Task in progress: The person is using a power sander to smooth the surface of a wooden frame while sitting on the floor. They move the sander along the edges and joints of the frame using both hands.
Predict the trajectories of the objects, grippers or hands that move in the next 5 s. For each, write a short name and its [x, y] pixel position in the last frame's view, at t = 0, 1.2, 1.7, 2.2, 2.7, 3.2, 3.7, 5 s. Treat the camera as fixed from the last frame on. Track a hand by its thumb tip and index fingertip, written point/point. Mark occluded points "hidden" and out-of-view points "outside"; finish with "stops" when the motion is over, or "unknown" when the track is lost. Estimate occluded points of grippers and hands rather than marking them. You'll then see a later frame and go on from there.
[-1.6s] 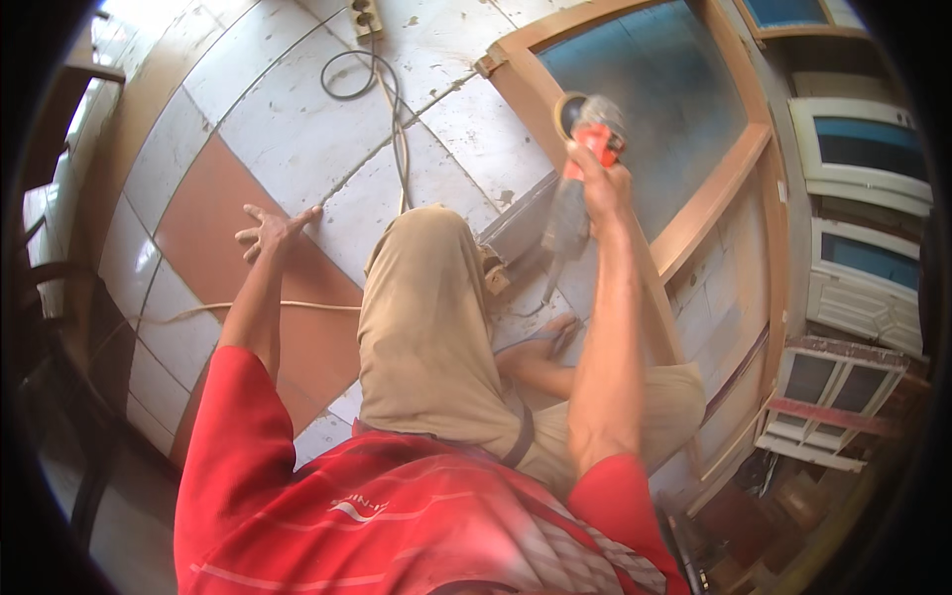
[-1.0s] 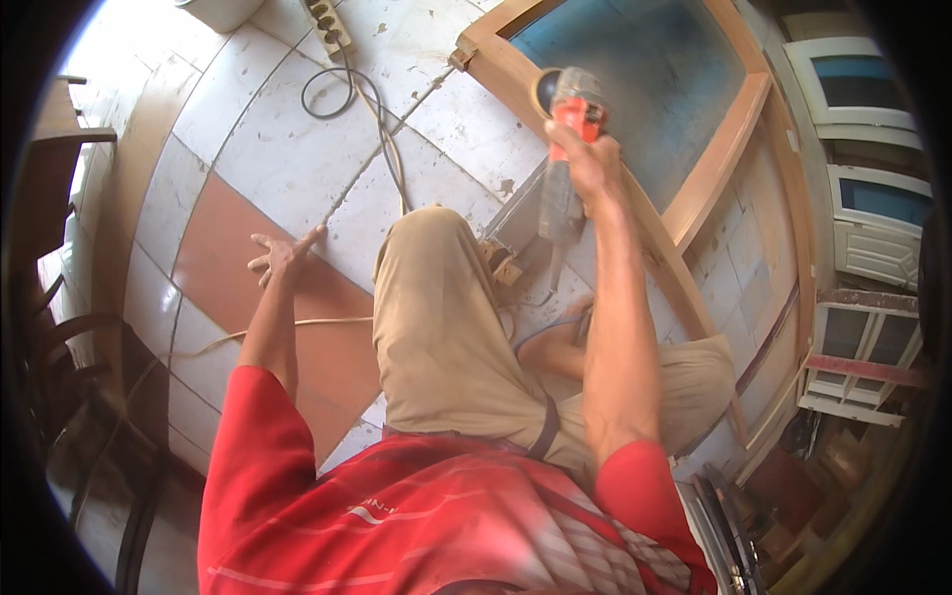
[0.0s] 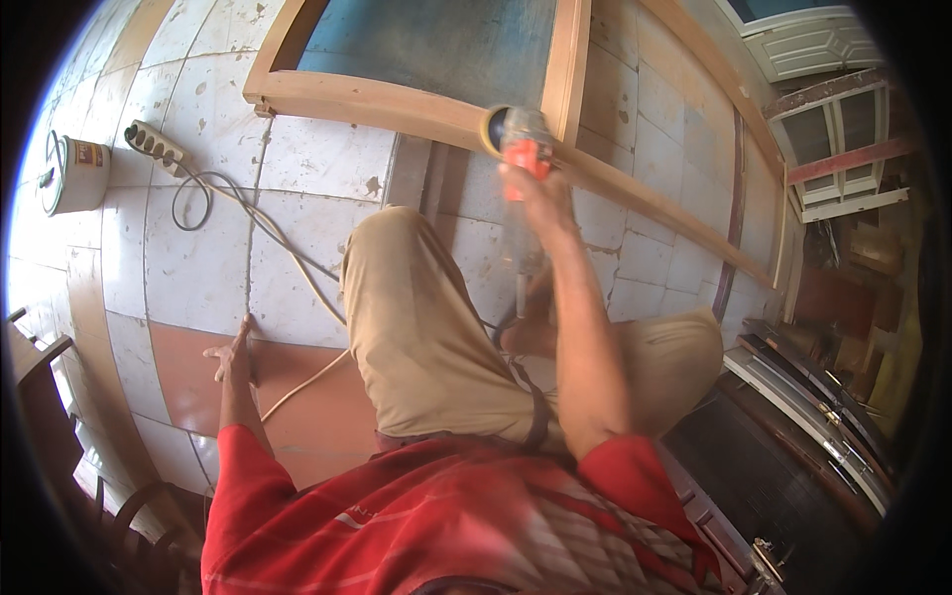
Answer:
orange and grey power sander: [524, 164] [683, 232] [659, 221] [658, 226] [681, 233] [608, 194] [671, 233] [713, 251]
left hand: [245, 321]/[208, 355] [428, 260]/[402, 236] [479, 299]/[460, 280] [472, 312]/[455, 303] [460, 260]/[443, 268] [638, 211]/[599, 211] [685, 247]/[666, 239] [721, 260]/[699, 253]
right hand: [509, 167]/[513, 162] [679, 223]/[670, 227] [654, 219]/[647, 221] [661, 227]/[652, 226] [677, 231]/[667, 231] [601, 200]/[601, 194] [660, 230]/[651, 232] [707, 246]/[700, 249]

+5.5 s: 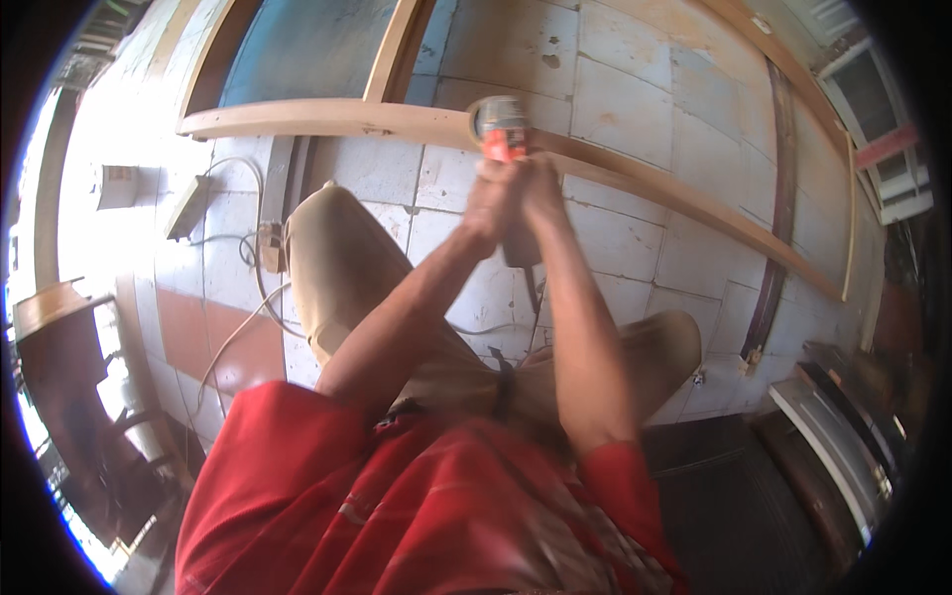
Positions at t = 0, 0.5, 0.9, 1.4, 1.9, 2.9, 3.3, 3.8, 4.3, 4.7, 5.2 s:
orange and grey power sander: [506, 156] [593, 182] [709, 233] [758, 257] [752, 249] [696, 224] [531, 167] [476, 146] [680, 221] [730, 237] [718, 238]
beige power strip with extension cord: [186, 207] [186, 207] [186, 207] [186, 207] [186, 207] [186, 207] [186, 207] [186, 207] [186, 207] [186, 207] [189, 233]
left hand: [519, 159]/[523, 168] [607, 186]/[602, 194] [566, 155]/[537, 111] [544, 138]/[515, 131] [529, 133]/[510, 128] [512, 66]/[493, 61] [334, 45]/[330, 47] [315, 58]/[315, 61] [430, 42]/[420, 48] [385, 66]/[386, 63] [299, 291]/[279, 311]
right hand: [489, 161]/[514, 163] [567, 183]/[584, 189] [698, 225]/[695, 234] [754, 247]/[747, 255] [744, 234]/[736, 240] [685, 215]/[684, 219] [508, 178]/[522, 180] [453, 155]/[475, 147] [668, 214]/[667, 222] [736, 235]/[736, 228] [717, 226]/[719, 225]

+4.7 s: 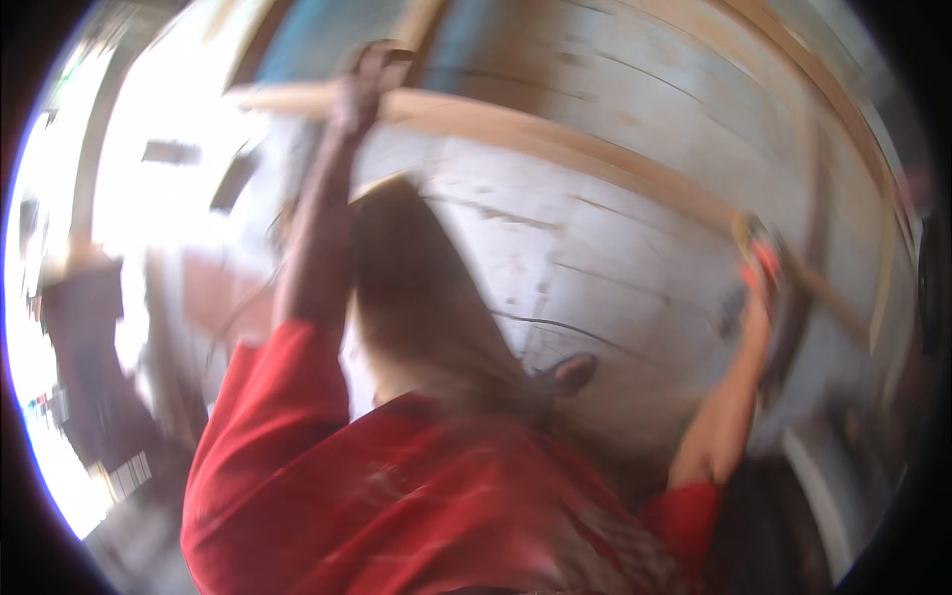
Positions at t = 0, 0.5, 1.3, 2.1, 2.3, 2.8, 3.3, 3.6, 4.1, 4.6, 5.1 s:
orange and grey power sander: [756, 268] [742, 267] [746, 287] [779, 294] [766, 270] [797, 297] [790, 297] [755, 263] [818, 320] [820, 318] [812, 305]
beige power strip with extension cord: [234, 180] [231, 188] [249, 241] hidden hidden hidden hidden hidden hidden hidden hidden
left hand: [411, 54]/[416, 53] [320, 259]/[299, 274] [332, 370]/[324, 369] [337, 244]/[337, 243] [392, 147]/[384, 136] [531, 153]/[523, 125] [531, 156]/[524, 129] [523, 156]/[521, 126] [495, 145]/[495, 107] [490, 148]/[480, 96] [495, 150]/[482, 100]
right hand: [762, 266]/[763, 260] [741, 253]/[746, 254] [737, 268]/[738, 259] [776, 278]/[768, 288] [761, 264]/[756, 271] [792, 285]/[783, 295] [786, 284]/[779, 291] [755, 264]/[751, 269] [818, 309]/[811, 314] [822, 313]/[817, 313] [813, 306]/[809, 305]

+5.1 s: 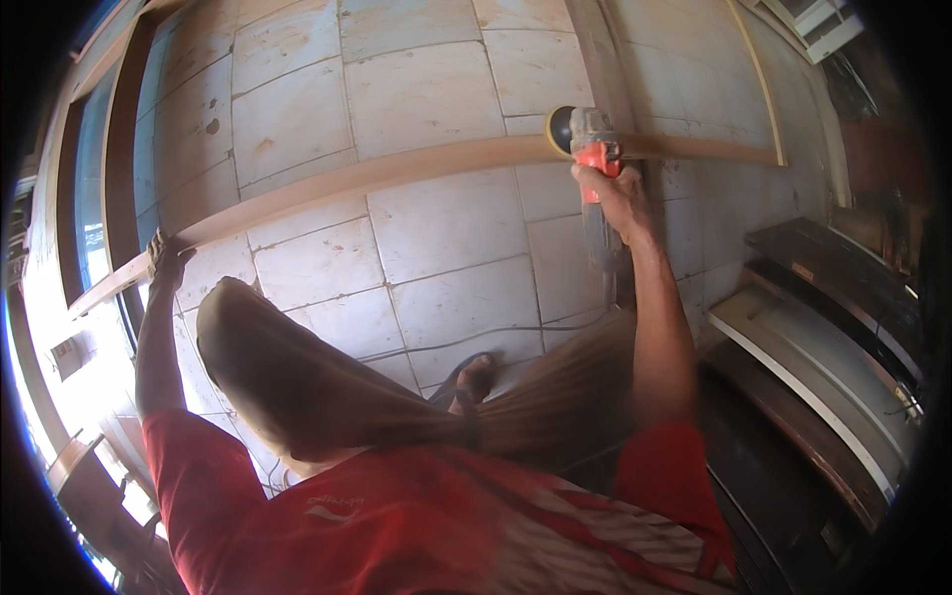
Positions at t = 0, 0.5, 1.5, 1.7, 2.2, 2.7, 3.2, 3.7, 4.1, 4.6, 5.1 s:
orange and grey power sander: [595, 168] [564, 182] [375, 210] [335, 212] [425, 202] [630, 176] [725, 182] [722, 175] [685, 167] [620, 170] [389, 193]
left hand: [190, 251]/[162, 223] [193, 247]/[161, 223] [168, 254]/[142, 245] [158, 285]/[140, 282] [158, 255]/[140, 247] [374, 167]/[349, 131] [369, 168]/[358, 153] [354, 174]/[353, 158] [358, 171]/[349, 155] [384, 146]/[373, 133] [399, 208]/[407, 195]
right hand: [590, 171]/[599, 168] [552, 187]/[562, 181] [353, 229]/[376, 207] [320, 234]/[345, 212] [404, 213]/[430, 197] [620, 173]/[626, 181] [722, 166]/[717, 180] [714, 164]/[709, 172] [683, 164]/[679, 165] [613, 174]/[617, 178] [365, 215]/[392, 203]

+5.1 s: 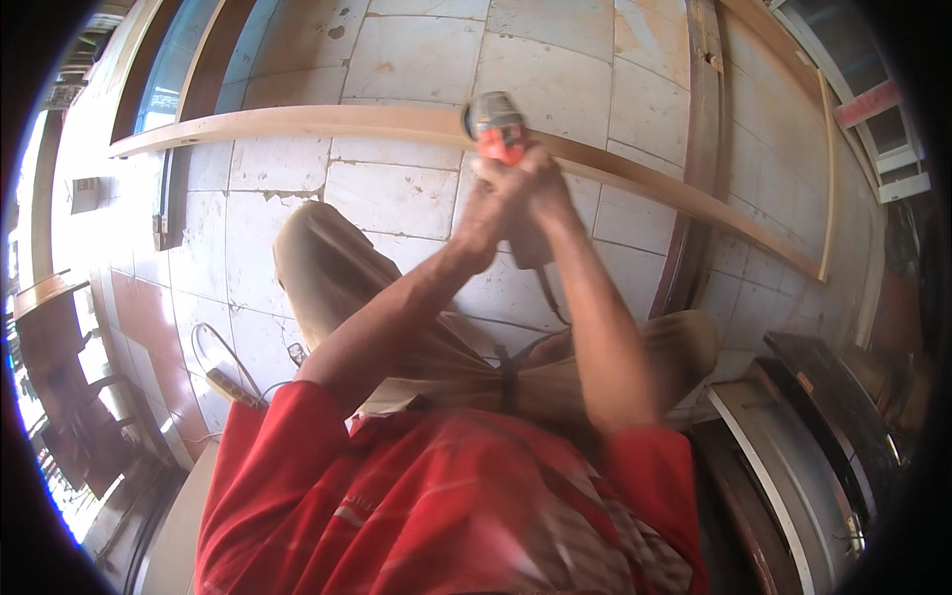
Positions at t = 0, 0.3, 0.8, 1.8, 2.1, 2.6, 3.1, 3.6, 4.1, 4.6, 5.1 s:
orange and grey power sander: [504, 155] [437, 151] [456, 157] [714, 243] [760, 262] [795, 283] [795, 275] [783, 265] [754, 254] [711, 233] [735, 248]
left hand: [517, 169]/[514, 165] [453, 159]/[469, 153] [467, 163]/[477, 159] [647, 212]/[637, 169] [610, 176]/[593, 150] [595, 177]/[592, 158] [588, 176]/[585, 152] [588, 174]/[584, 149] [609, 172]/[592, 133] [518, 94]/[493, 83] [479, 149]/[473, 112]
right hand: [477, 164]/[498, 166] [420, 161]/[460, 154] [437, 155]/[463, 158] [707, 239]/[703, 246] [760, 254]/[752, 257] [800, 274]/[789, 283] [800, 266]/[791, 271] [786, 260]/[777, 262] [757, 251]/[750, 247] [710, 236]/[704, 231] [731, 237]/[723, 240]

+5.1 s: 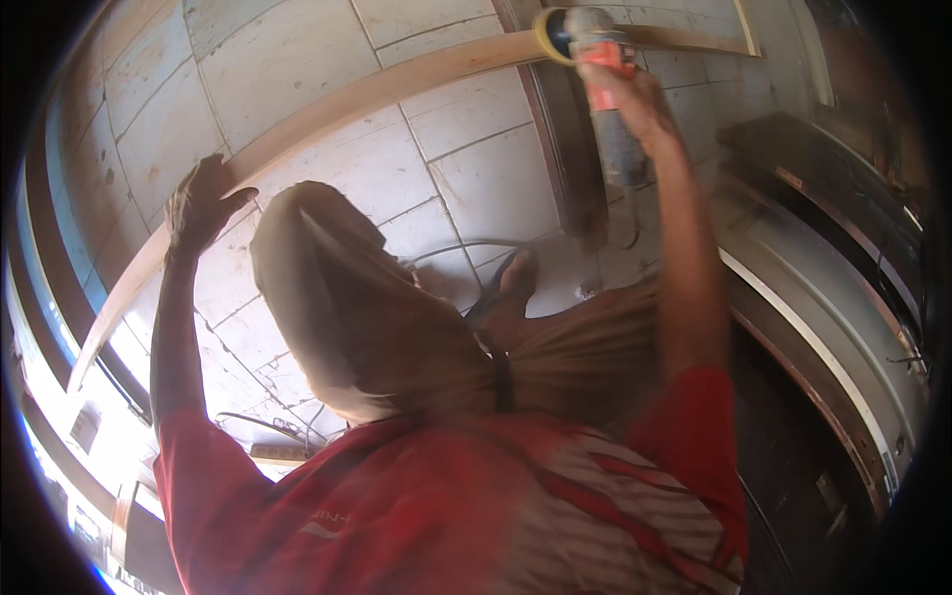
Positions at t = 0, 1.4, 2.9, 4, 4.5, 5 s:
orange and grey power sander: [604, 77] [700, 74] [734, 67] [748, 73] [729, 80] [656, 83]
left hand: [245, 187]/[220, 157] [451, 93]/[426, 33] [438, 82]/[422, 49] [444, 79]/[423, 50] [477, 81]/[449, 45] [648, 121]/[580, 92]
right hand: [585, 69]/[585, 73] [695, 62]/[687, 71] [736, 62]/[725, 64] [741, 66]/[731, 70] [720, 74]/[713, 74] [648, 82]/[651, 86]

